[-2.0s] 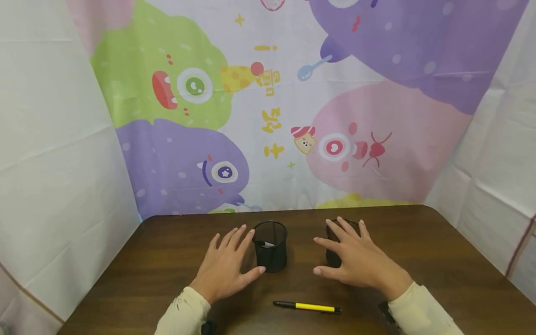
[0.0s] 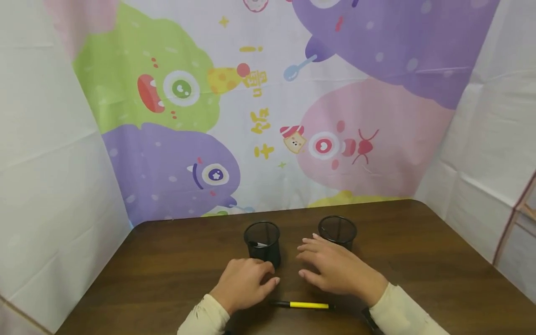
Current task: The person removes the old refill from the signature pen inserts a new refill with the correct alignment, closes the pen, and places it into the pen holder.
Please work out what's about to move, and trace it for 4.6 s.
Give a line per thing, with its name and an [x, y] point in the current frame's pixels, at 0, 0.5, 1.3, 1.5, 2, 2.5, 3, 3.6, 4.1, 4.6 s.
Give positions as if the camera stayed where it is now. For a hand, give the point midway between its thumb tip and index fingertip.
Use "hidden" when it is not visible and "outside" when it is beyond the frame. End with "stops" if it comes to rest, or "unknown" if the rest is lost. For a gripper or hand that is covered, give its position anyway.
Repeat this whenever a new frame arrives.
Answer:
yellow and black pen: [301, 305] [301, 305] [301, 305] [301, 305] [301, 305] [302, 301] [305, 293] [306, 287] [306, 283] [305, 280]
left hand: [272, 271] [277, 273] [283, 275] [282, 274] [277, 271] [281, 275] [281, 277] [280, 276] stops
right hand: [294, 262] [292, 268] [295, 287] [295, 294] [298, 303] [300, 296] [304, 289] [305, 282] [304, 279] [303, 277]

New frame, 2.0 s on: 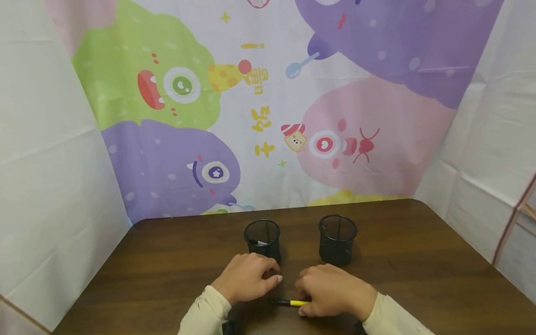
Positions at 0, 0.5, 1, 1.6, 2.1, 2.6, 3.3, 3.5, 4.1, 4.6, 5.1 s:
yellow and black pen: [301, 303] [302, 299] [305, 292] [307, 285] [307, 282] [306, 279] [303, 277] [303, 276] [302, 274] [302, 273] [300, 270]
right hand: [298, 301] [300, 295] [304, 288] [305, 280] [304, 277] [303, 276] [302, 273] [301, 272] [301, 270] stops

